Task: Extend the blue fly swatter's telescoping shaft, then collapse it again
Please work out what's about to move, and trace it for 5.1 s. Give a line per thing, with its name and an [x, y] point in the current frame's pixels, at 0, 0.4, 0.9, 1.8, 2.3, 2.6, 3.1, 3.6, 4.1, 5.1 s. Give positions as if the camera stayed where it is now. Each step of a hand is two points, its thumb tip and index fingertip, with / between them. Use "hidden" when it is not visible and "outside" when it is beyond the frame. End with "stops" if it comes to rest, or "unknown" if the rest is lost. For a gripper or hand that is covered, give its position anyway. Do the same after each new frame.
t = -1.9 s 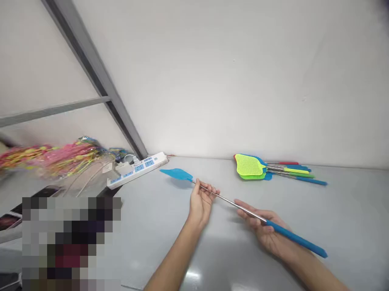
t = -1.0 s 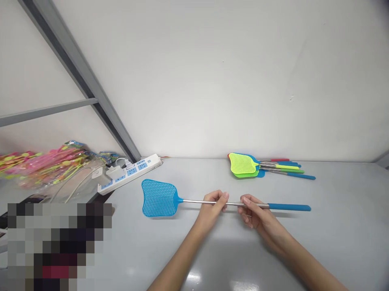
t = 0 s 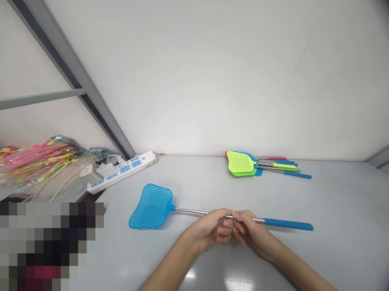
blue telescoping fly swatter: [220, 215] [218, 215] [218, 214] [222, 214] [219, 212] [220, 212] [219, 209] [219, 208] stops
left hand: [233, 212]/[226, 227] [231, 211]/[231, 229] [230, 210]/[231, 227] [228, 212]/[218, 222] [225, 210]/[215, 218] [225, 208]/[214, 217] [223, 205]/[212, 217] [221, 204]/[210, 216] [219, 203]/[207, 214] [217, 201]/[206, 212]
right hand: [234, 212]/[243, 233] [232, 212]/[237, 229] [233, 212]/[243, 228] [231, 211]/[244, 226] [233, 211]/[246, 224] [235, 210]/[247, 224] [236, 209]/[248, 221] [238, 208]/[248, 220] [241, 208]/[252, 219] [243, 206]/[254, 218]

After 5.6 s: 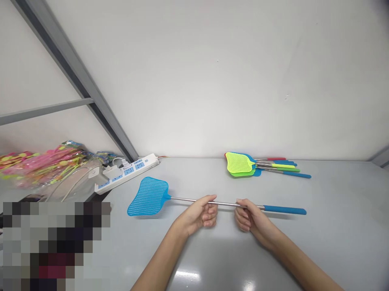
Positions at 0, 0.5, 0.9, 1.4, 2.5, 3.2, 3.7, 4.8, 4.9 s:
blue telescoping fly swatter: [216, 203] [221, 199] [222, 197] [219, 197] [220, 202] stops
left hand: [216, 196]/[209, 213] [215, 191]/[213, 207] [221, 195]/[225, 208] [227, 210]/[229, 198] [228, 207]/[228, 204] [225, 204]/[224, 205] [225, 204]/[224, 206] [228, 207]/[226, 204] [227, 206]/[227, 204]
right hand: [239, 200]/[249, 216] [239, 197]/[240, 213] [240, 196]/[242, 211] [238, 198]/[242, 212] [237, 202]/[243, 217] [238, 200]/[243, 216] [238, 200]/[241, 217] stops

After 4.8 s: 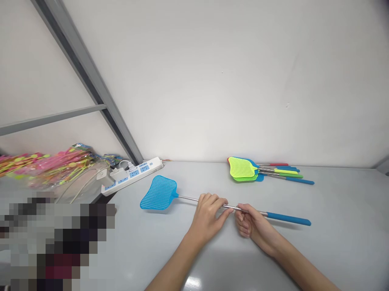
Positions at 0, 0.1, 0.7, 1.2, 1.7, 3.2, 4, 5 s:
blue telescoping fly swatter: [223, 205] [223, 206] [226, 205] [225, 205] [216, 210] [229, 206] [229, 205] [225, 202]
left hand: [231, 211]/[230, 208] [230, 210]/[230, 208] [229, 209]/[232, 207] [230, 209]/[234, 204] [230, 214]/[231, 219] [222, 206]/[222, 208] [219, 205]/[220, 205] [212, 201]/[213, 204]
right hand: [241, 205]/[243, 221] [241, 204]/[242, 220] [241, 202]/[240, 219] [241, 203]/[241, 219] [237, 208]/[244, 226] [243, 204]/[257, 220] [248, 205]/[263, 220] [251, 203]/[265, 217]

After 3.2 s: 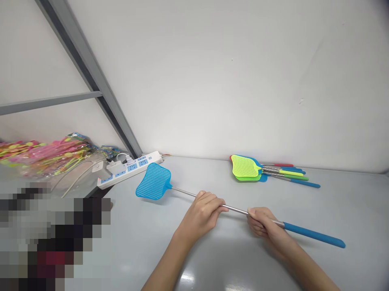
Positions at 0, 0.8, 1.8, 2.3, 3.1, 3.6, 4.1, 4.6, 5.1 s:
blue telescoping fly swatter: [231, 208] [231, 207] [227, 204] [227, 203] [220, 201] [218, 199] [212, 205] stops
left hand: [224, 208]/[224, 210] [221, 207]/[221, 207] [213, 202]/[214, 205] [211, 201]/[212, 204] [216, 203]/[210, 201] [218, 202]/[215, 201] [229, 212]/[226, 212] [226, 209]/[217, 215] [225, 210]/[215, 214]
right hand: [247, 207]/[261, 224] [252, 208]/[268, 225] [255, 206]/[269, 221] [257, 205]/[272, 220] [250, 204]/[262, 221] [248, 203]/[257, 222] [241, 208]/[247, 229] [242, 208]/[253, 228] [243, 208]/[256, 228]

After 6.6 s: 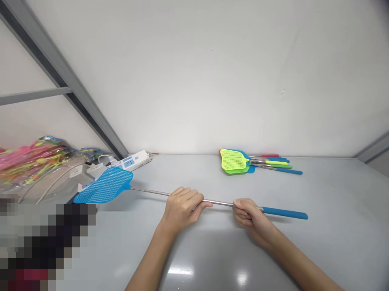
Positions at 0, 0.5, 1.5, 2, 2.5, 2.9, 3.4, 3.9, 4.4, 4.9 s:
blue telescoping fly swatter: [193, 198] [196, 198] [208, 185] [194, 194] [173, 182] [170, 181] [175, 183] stops
left hand: [207, 202]/[198, 205] [205, 201]/[197, 204] [216, 202]/[223, 191] [226, 205]/[228, 202] [214, 191]/[208, 193] [207, 188]/[203, 191] [211, 188]/[200, 195] [211, 188]/[196, 194] [209, 189]/[194, 193] [207, 190]/[192, 194]
right hand: [234, 201]/[248, 214] [238, 200]/[252, 213] [246, 190]/[255, 206] [235, 197]/[241, 216] [223, 184]/[236, 198] [217, 182]/[229, 196] [220, 183]/[231, 198] [219, 183]/[230, 198] [220, 184]/[232, 198] [221, 186]/[233, 199]

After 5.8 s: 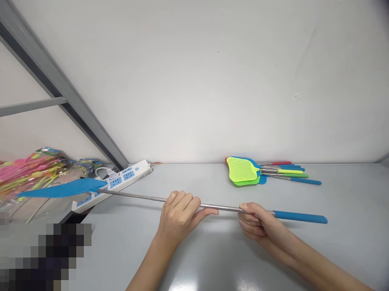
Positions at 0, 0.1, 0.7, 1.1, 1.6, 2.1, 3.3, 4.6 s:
blue telescoping fly swatter: [181, 203] [178, 202] [195, 206] [182, 208] [174, 206] [171, 209] [186, 218] [194, 223]
left hand: [212, 210]/[193, 214] [210, 208]/[193, 213] [215, 208]/[207, 208] [221, 212]/[213, 215] [215, 207]/[211, 207] [220, 215]/[222, 210] [222, 229]/[206, 229] [209, 227]/[197, 230]
right hand: [241, 205]/[258, 222] [240, 204]/[257, 220] [242, 197]/[253, 224] [238, 203]/[249, 231] [246, 190]/[245, 226] [232, 202]/[239, 232] [246, 217]/[265, 242] [259, 224]/[273, 248]

